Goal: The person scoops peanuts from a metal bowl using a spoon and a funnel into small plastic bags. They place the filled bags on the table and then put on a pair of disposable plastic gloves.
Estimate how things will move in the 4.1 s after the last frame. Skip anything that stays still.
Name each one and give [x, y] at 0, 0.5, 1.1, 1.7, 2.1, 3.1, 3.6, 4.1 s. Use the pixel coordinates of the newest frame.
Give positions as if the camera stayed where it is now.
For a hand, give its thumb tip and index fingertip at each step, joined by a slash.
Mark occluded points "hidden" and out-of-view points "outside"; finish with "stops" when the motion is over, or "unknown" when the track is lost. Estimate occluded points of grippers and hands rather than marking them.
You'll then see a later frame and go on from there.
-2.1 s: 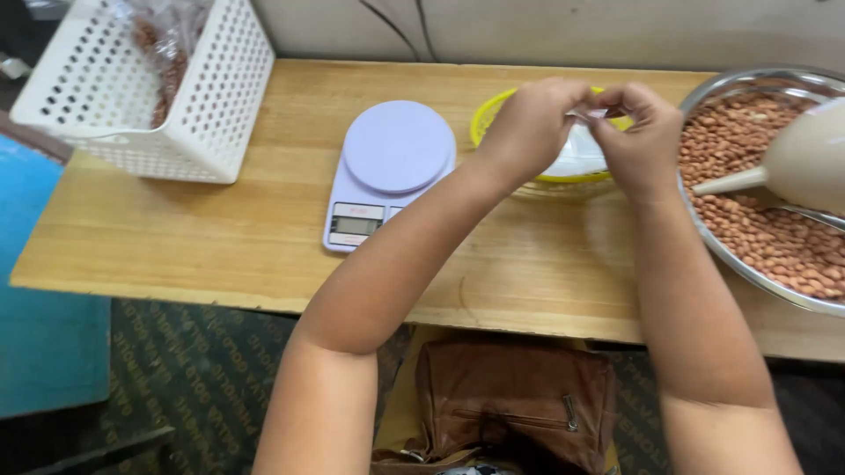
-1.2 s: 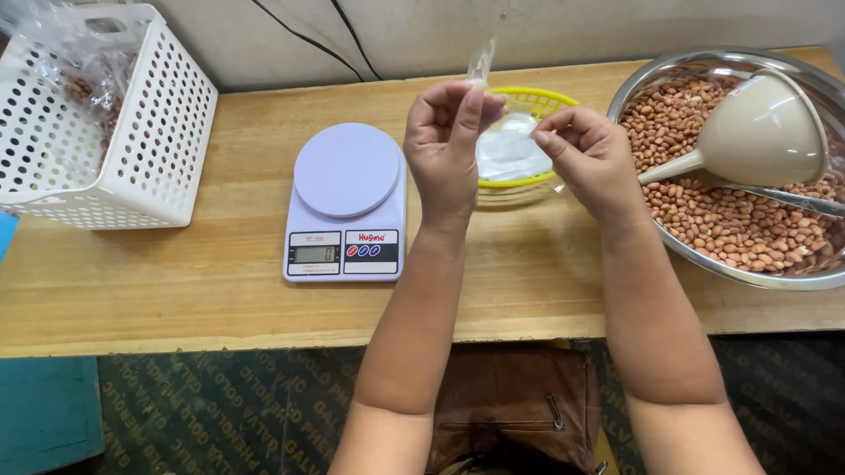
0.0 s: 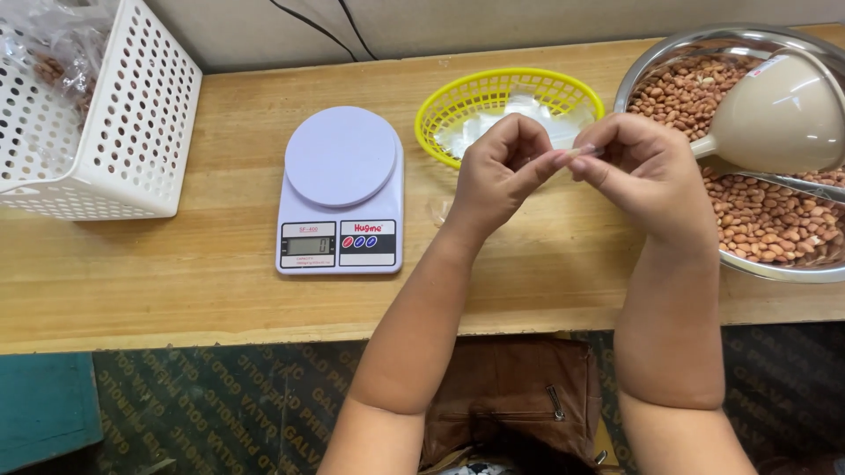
beige plastic funnel: [776, 115] [776, 115] [776, 115] outside [789, 59] [575, 90] [631, 121] [632, 129]
metal spoon: [790, 183] [790, 183] [790, 183] [790, 183] [790, 183] [753, 173] [772, 167] [787, 155]
small clear plastic bag: [570, 156] [570, 137] [515, 196] [490, 221] [490, 222] [527, 226] [538, 205] [467, 216]
left hand: [570, 157]/[545, 159] [560, 157]/[550, 159] [548, 135]/[560, 137] [593, 172]/[594, 164] [602, 184]/[606, 170] [574, 168]/[588, 166] [565, 192]/[563, 186] [562, 194]/[563, 187]
right hand: [572, 159]/[582, 157] [596, 127]/[604, 127] [755, 141]/outside [824, 103]/outside [747, 118]/outside [792, 198]/[804, 191] outside outside

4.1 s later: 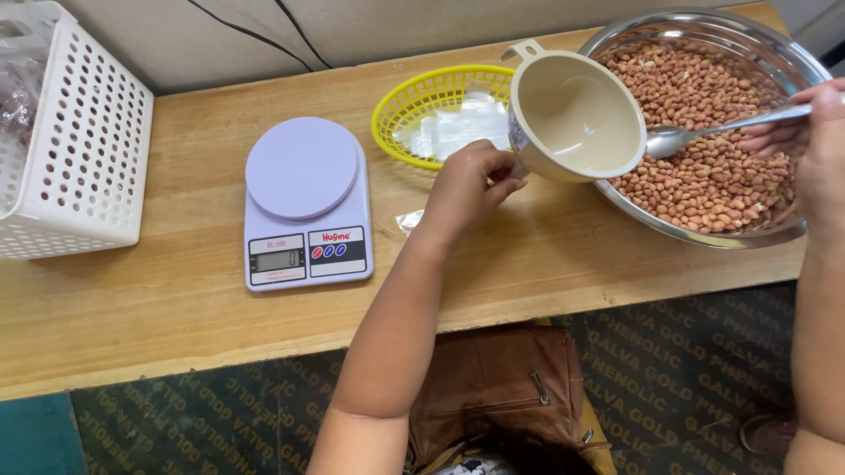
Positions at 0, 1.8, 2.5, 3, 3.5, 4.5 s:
beige plastic funnel: [574, 116] [677, 91] [641, 77] [655, 83] [521, 47] [563, 193]
metal spoon: [720, 128] hidden hidden hidden [743, 107] [731, 116]
small clear plastic bag: [429, 215] [511, 197] [527, 201] [529, 200] [515, 210] hidden
left hand: [517, 184]/[518, 178] [570, 153]/[541, 149] [558, 174]/[548, 151] [565, 172]/[576, 152] [537, 146]/[529, 151] [500, 185]/[507, 185]

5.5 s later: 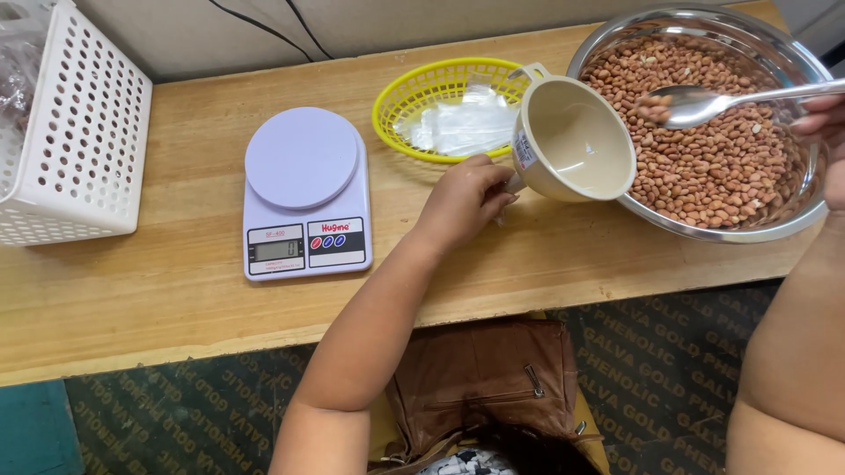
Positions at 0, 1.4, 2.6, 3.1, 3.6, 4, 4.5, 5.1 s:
beige plastic funnel: [572, 140] [604, 55] [590, 168] [656, 108] [685, 122] [666, 100] [595, 104] [564, 165]
metal spoon: [742, 99] hidden [651, 160] [793, 109] [801, 117] [791, 114] [756, 138] [749, 137]
small clear plastic bag: [502, 208] [527, 242] [477, 238] [493, 220] [508, 202] [519, 188] [514, 190] [512, 191]
left hand: [510, 197]/[510, 191] [577, 194]/[575, 166] [510, 179]/[523, 180] [571, 96]/[568, 102] [583, 82]/[587, 107] [556, 109]/[554, 102] [519, 157]/[527, 153] [524, 176]/[528, 155]

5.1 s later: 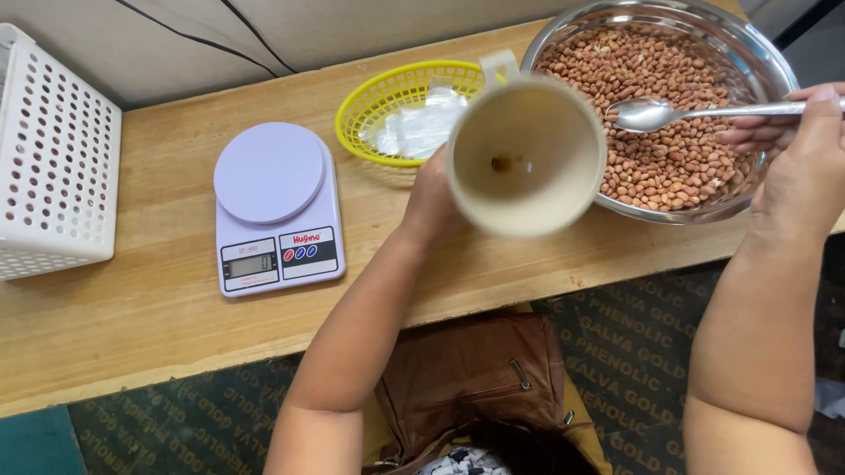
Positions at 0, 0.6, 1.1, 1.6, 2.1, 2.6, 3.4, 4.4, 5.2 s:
beige plastic funnel: [527, 156] [513, 113] [529, 118] [526, 118] [530, 125] [534, 138] [479, 67] [531, 120] [553, 63]
metal spoon: [706, 113] [691, 109] [700, 120] [702, 117] [698, 120] [711, 101] [700, 114] [719, 94] [724, 76]
left hand: [490, 170]/[492, 149] [469, 174]/[465, 168] [466, 182]/[473, 169] [469, 180]/[473, 168] [474, 179]/[474, 172] [472, 186]/[476, 180] [476, 161]/[474, 156] [478, 187]/[476, 179] [504, 157]/[499, 140]
right hand: [827, 91]/[792, 98] [806, 84]/[776, 92] [814, 73]/[783, 86] [816, 83]/[782, 91] [806, 87]/[776, 97] [835, 72]/[790, 84] [812, 70]/[784, 82] [832, 82]/[788, 96] unknown

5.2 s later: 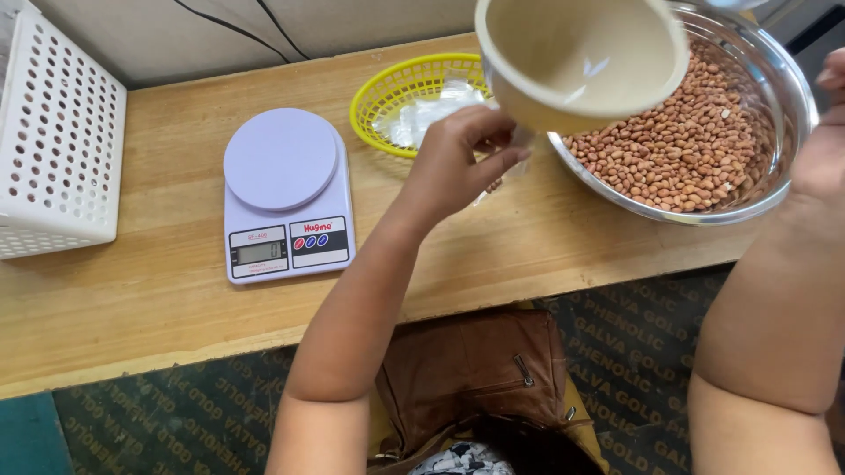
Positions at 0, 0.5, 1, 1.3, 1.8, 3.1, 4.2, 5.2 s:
beige plastic funnel: [578, 59] [484, 23] [539, 23] [492, 58] [536, 205] [520, 101] [654, 85] [658, 110]
metal spoon: [734, 83] [739, 69] [725, 89] [711, 111] [694, 122] [608, 118] stops
small clear plastic bag: [506, 175] [487, 194] [480, 185] [479, 200] hidden [508, 222] hidden [543, 176]
left hand: [523, 152]/[519, 135] [512, 114]/[507, 109] [499, 118]/[504, 109] [501, 161]/[495, 146] [489, 156]/[495, 152] [529, 178]/[522, 167] [620, 83]/[595, 84] [642, 64]/[625, 78]

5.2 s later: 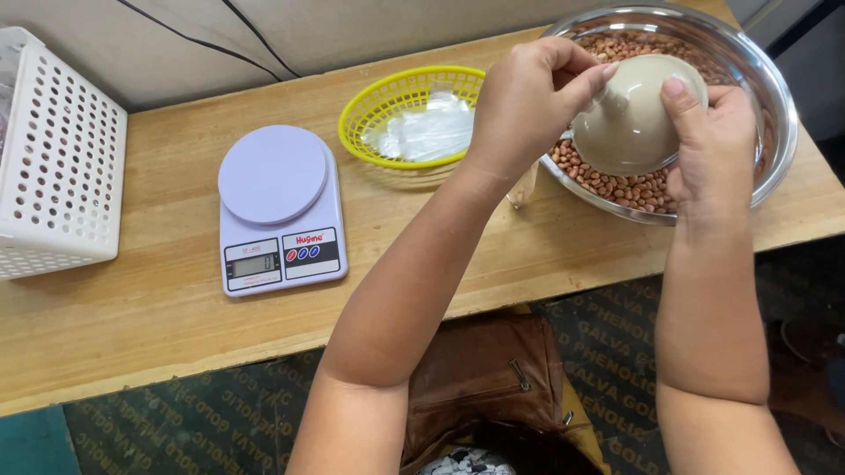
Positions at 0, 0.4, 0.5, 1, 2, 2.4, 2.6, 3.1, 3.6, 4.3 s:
beige plastic funnel: [638, 113] [648, 105] [649, 106] [688, 70] [679, 98] [677, 92] [664, 103] [653, 104] [674, 53] [676, 55]
small clear plastic bag: [526, 182] [520, 180] [517, 180] [520, 189] [584, 82] [597, 76] [606, 82] [598, 93] [594, 89] [597, 106]
left hand: [615, 70]/[600, 85] [598, 71]/[589, 87] [596, 69]/[587, 83] [600, 102]/[583, 99] [586, 92]/[574, 73] [602, 98]/[579, 85] [610, 100]/[593, 85] [601, 99]/[591, 98] [589, 96]/[583, 96] [594, 118]/[583, 115]
right hand: [671, 75]/[696, 81] [675, 76]/[708, 81] [680, 74]/[714, 81] [688, 84]/[743, 81] [740, 75]/[738, 73] [730, 75]/[731, 66] [720, 80]/[714, 76] [698, 87]/[707, 88] [722, 19]/[722, 29] [722, 59]/[752, 32]

